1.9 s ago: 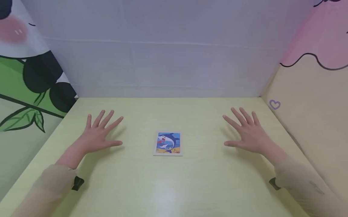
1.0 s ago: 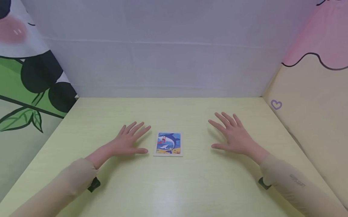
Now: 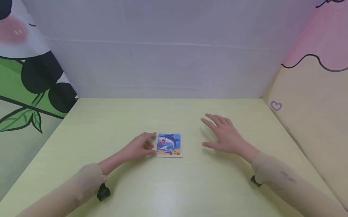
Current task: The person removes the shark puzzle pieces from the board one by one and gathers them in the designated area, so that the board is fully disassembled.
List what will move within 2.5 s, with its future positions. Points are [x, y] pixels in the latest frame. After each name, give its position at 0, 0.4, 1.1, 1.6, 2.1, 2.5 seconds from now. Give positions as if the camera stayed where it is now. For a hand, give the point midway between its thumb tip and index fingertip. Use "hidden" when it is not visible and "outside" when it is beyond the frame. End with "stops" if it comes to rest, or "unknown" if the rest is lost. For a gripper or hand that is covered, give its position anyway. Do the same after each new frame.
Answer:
right hand: [197, 131] [188, 132] [174, 136] [171, 136] stops

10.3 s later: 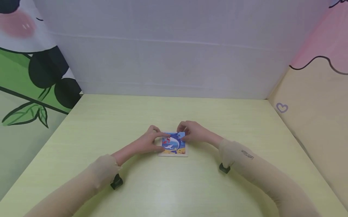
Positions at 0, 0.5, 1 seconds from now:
light blue corner puzzle piece: [181, 135] [182, 134] [193, 132]
right hand: [175, 136] [176, 135] [188, 130]

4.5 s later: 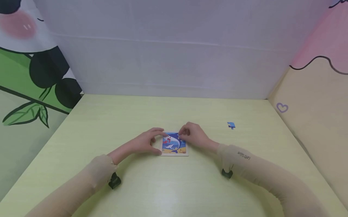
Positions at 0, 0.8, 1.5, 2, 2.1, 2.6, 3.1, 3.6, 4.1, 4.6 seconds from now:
dark blue edge puzzle piece: [174, 136] [174, 136] [174, 135] [174, 135] [174, 135] [174, 135] [174, 135] [182, 130] [198, 127] [213, 125]
right hand: [174, 135] [174, 135] [172, 134] [172, 134] [172, 134] [172, 134] [172, 134] [180, 129] [196, 125] [211, 125]

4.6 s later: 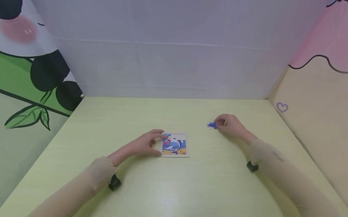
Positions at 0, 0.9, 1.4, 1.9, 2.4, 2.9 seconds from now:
right hand: [211, 125] [216, 125] [217, 126] [217, 125] [200, 125] [173, 133]

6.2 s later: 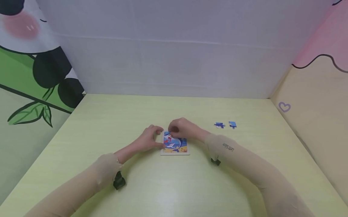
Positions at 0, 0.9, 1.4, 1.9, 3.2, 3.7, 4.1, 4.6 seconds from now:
blue and white corner puzzle piece: [167, 134] [167, 134] [168, 134] [168, 134] [195, 125] [205, 123] stops
right hand: [165, 133] [164, 132] [165, 133] [165, 133] [191, 122] [201, 121] stops

